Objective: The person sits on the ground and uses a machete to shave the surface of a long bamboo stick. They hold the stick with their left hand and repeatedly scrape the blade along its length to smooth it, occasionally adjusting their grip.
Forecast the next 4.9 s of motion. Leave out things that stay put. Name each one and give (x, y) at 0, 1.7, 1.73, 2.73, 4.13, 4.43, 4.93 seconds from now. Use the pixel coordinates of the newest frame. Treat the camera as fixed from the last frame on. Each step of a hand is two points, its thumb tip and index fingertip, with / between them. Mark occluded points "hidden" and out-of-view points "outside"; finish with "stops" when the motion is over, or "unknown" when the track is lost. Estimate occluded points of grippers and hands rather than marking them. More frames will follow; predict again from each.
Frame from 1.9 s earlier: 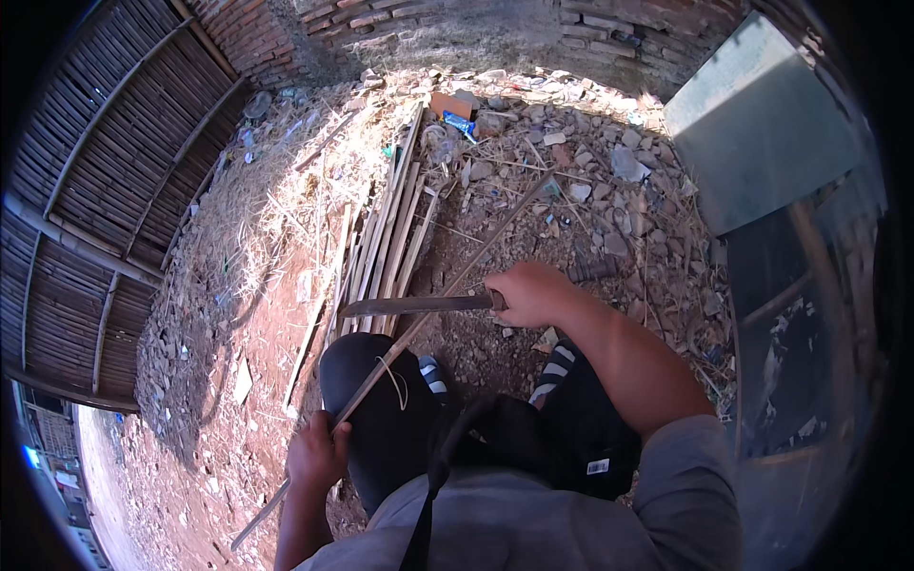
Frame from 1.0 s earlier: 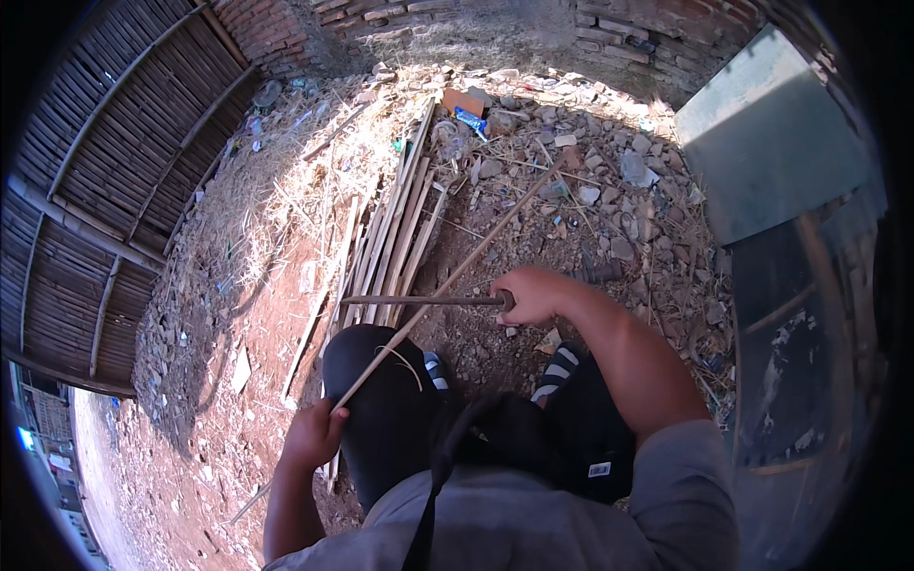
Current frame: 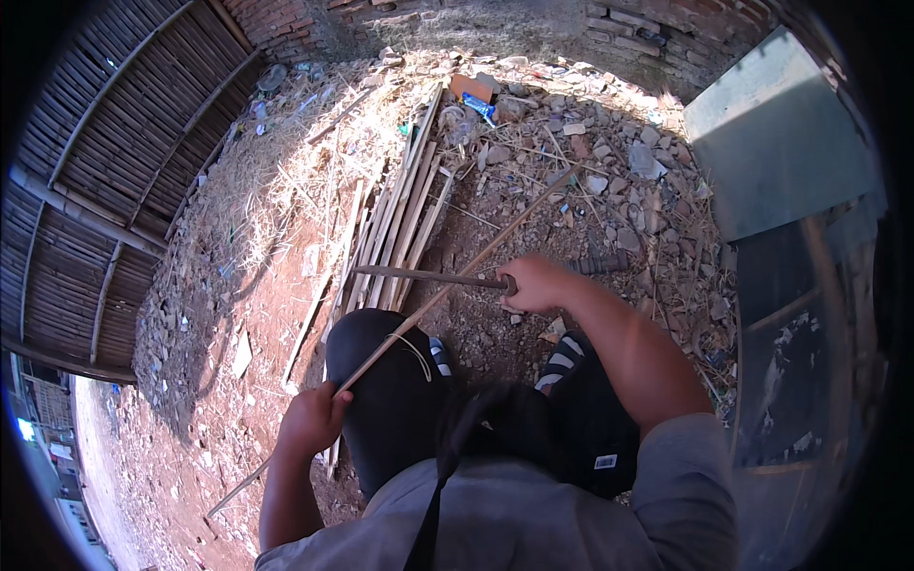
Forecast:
machete: (436, 277) (438, 256) (431, 276) (494, 203) (440, 280) (454, 247) (446, 257)
right hand: (505, 305)/(507, 290) (510, 294)/(510, 280) (514, 294)/(514, 280) (537, 259)/(541, 249) (519, 296)/(521, 279) (522, 287)/(522, 265) (516, 289)/(525, 267)

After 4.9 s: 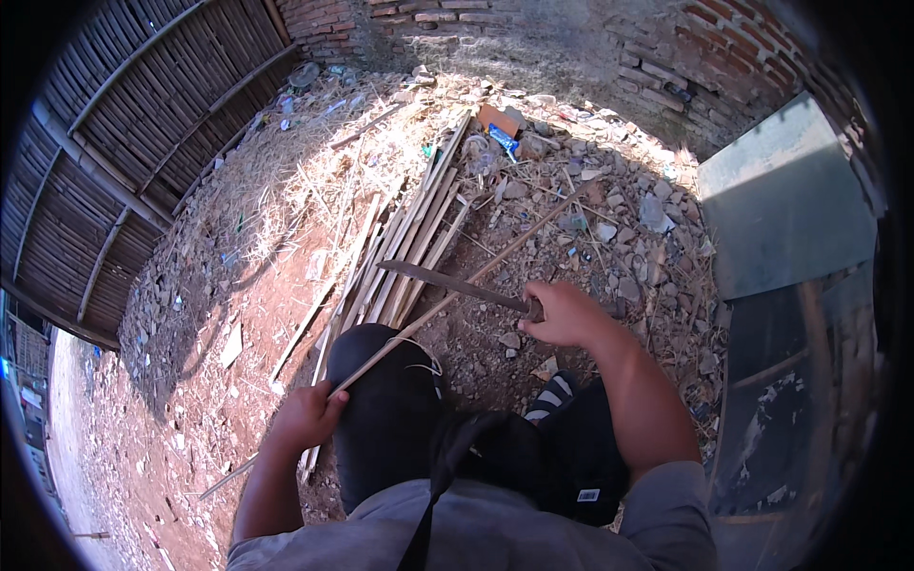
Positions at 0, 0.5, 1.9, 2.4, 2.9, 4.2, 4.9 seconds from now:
machete: (458, 285) (445, 293) (529, 239) (516, 236) (466, 272) (444, 292) (540, 243)
right hand: (521, 326)/(532, 305) (512, 317)/(524, 301) (553, 289)/(555, 276) (560, 295)/(562, 283) (542, 307)/(541, 291) (511, 322)/(518, 307) (554, 294)/(562, 283)

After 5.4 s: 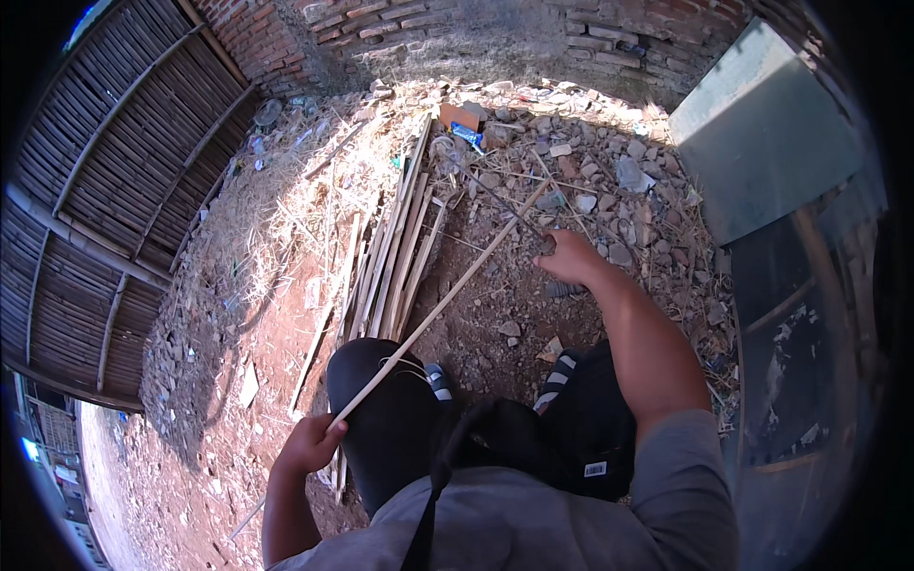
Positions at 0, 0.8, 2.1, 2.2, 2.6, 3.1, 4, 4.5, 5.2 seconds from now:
machete: (507, 207) (471, 222) (424, 328) (446, 265) (423, 325) (430, 315) (458, 253) (456, 271) (595, 169)
long bamboo stick: (400, 351) (398, 346) (408, 349) (403, 344) (407, 344) (408, 343) (415, 336) (413, 334) (382, 321)
left hand: (345, 424)/(334, 436) (345, 424)/(333, 438) (347, 430)/(330, 441) (347, 429)/(331, 440) (348, 426)/(332, 437) (345, 425)/(328, 436) (347, 426)/(329, 433) (343, 424)/(326, 431) (302, 410)/(296, 423)
right hand: (534, 263)/(540, 252) (524, 272)/(528, 260) (509, 318)/(509, 306) (520, 288)/(524, 278) (512, 303)/(511, 290) (511, 298)/(510, 285) (538, 272)/(537, 260) (534, 277)/(535, 263) (583, 228)/(590, 232)

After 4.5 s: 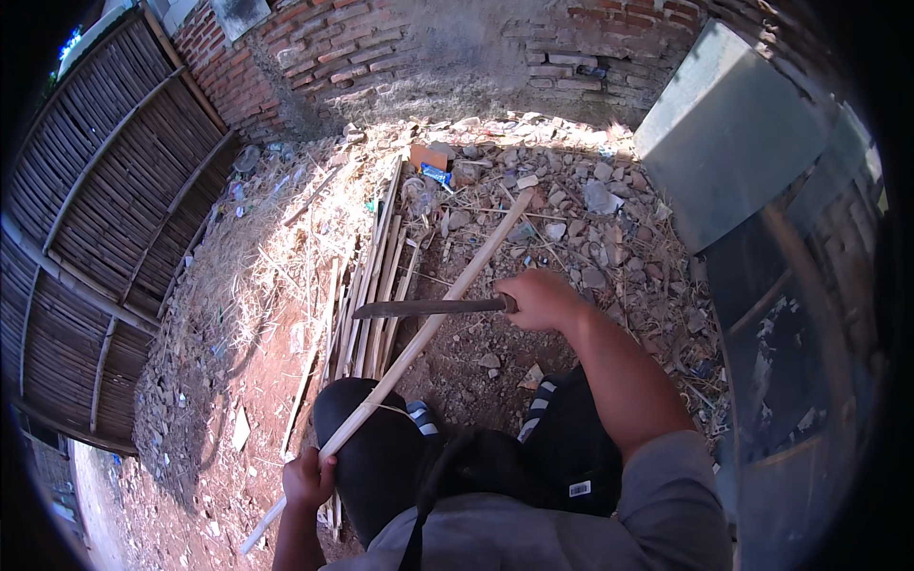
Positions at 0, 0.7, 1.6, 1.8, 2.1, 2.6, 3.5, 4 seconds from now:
machete: (434, 307) (566, 199) (451, 225) (445, 234) (434, 250) (416, 294) (425, 297) (396, 357)
long bamboo stick: (397, 370) (366, 358) (327, 290) (329, 305) (358, 301) (420, 342) (397, 377) (392, 377)
left hand: (333, 458)/(317, 465) (292, 444)/(286, 457) (383, 283)/(384, 278) (407, 294)/(408, 287) (402, 324)/(403, 325) (307, 419)/(289, 402) (340, 470)/(328, 476) (336, 470)/(323, 477)
right hand: (510, 309)/(511, 295) (556, 257)/(565, 260) (468, 311)/(471, 277) (472, 307)/(478, 274) (478, 314)/(484, 294) (493, 313)/(498, 300) (480, 337)/(485, 320) (472, 353)/(476, 337)

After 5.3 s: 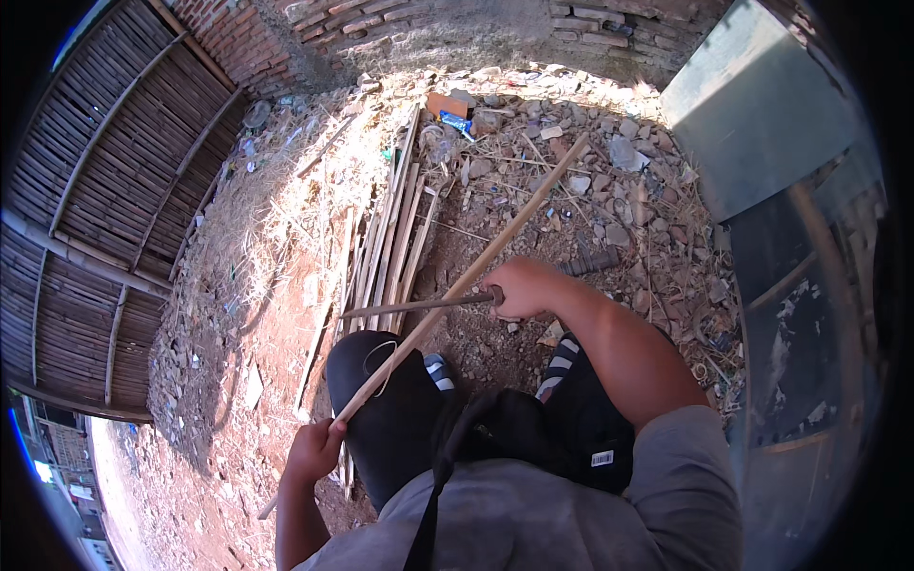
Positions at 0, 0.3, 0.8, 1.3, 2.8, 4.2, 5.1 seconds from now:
machete: (423, 304) (444, 245) (429, 281) (443, 242) (497, 204) (465, 223) (469, 203)
long bamboo stick: (423, 327) (415, 310) (405, 311) (424, 315) (426, 300) (435, 325) (415, 309)
left hand: (344, 424)/(336, 440) (345, 422)/(333, 432) (343, 434)/(341, 447) (348, 430)/(338, 444) (346, 423)/(337, 439) (340, 442)/(326, 453) (334, 433)/(328, 452)
right hand: (503, 309)/(498, 283) (507, 281)/(514, 264) (508, 276)/(510, 261) (506, 276)/(510, 257) (528, 252)/(533, 245) (527, 262)/(532, 248) (524, 250)/(531, 237)

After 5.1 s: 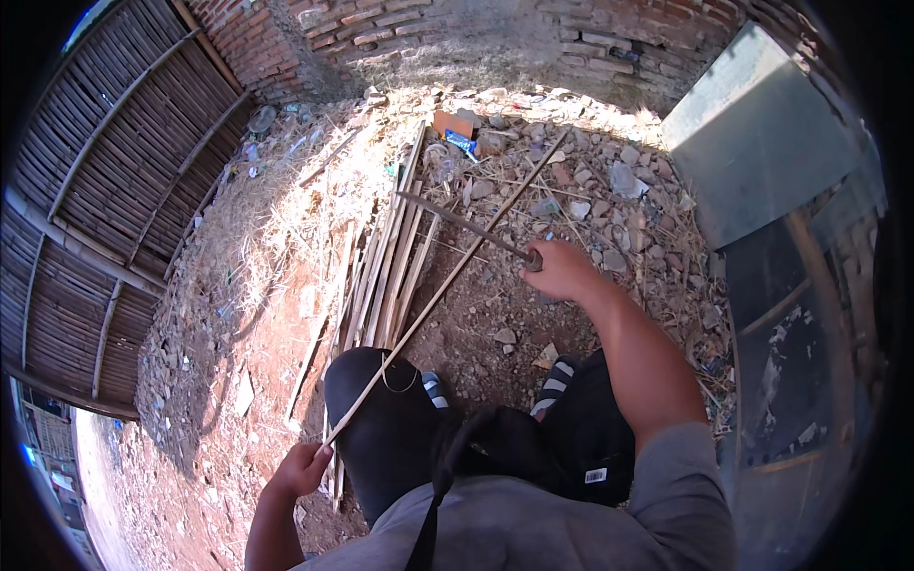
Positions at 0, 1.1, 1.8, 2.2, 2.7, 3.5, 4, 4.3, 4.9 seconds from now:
machete: (470, 227) (437, 328) (492, 236) (458, 264) (494, 230) (472, 249) (474, 237) (423, 321) (493, 236)
right hand: (523, 274)/(529, 262) (513, 325)/(516, 307) (523, 279)/(525, 257) (519, 309)/(520, 293) (535, 281)/(537, 259) (529, 299)/(528, 279) (524, 288)/(530, 279) (503, 321)/(504, 309) (522, 283)/(526, 267)

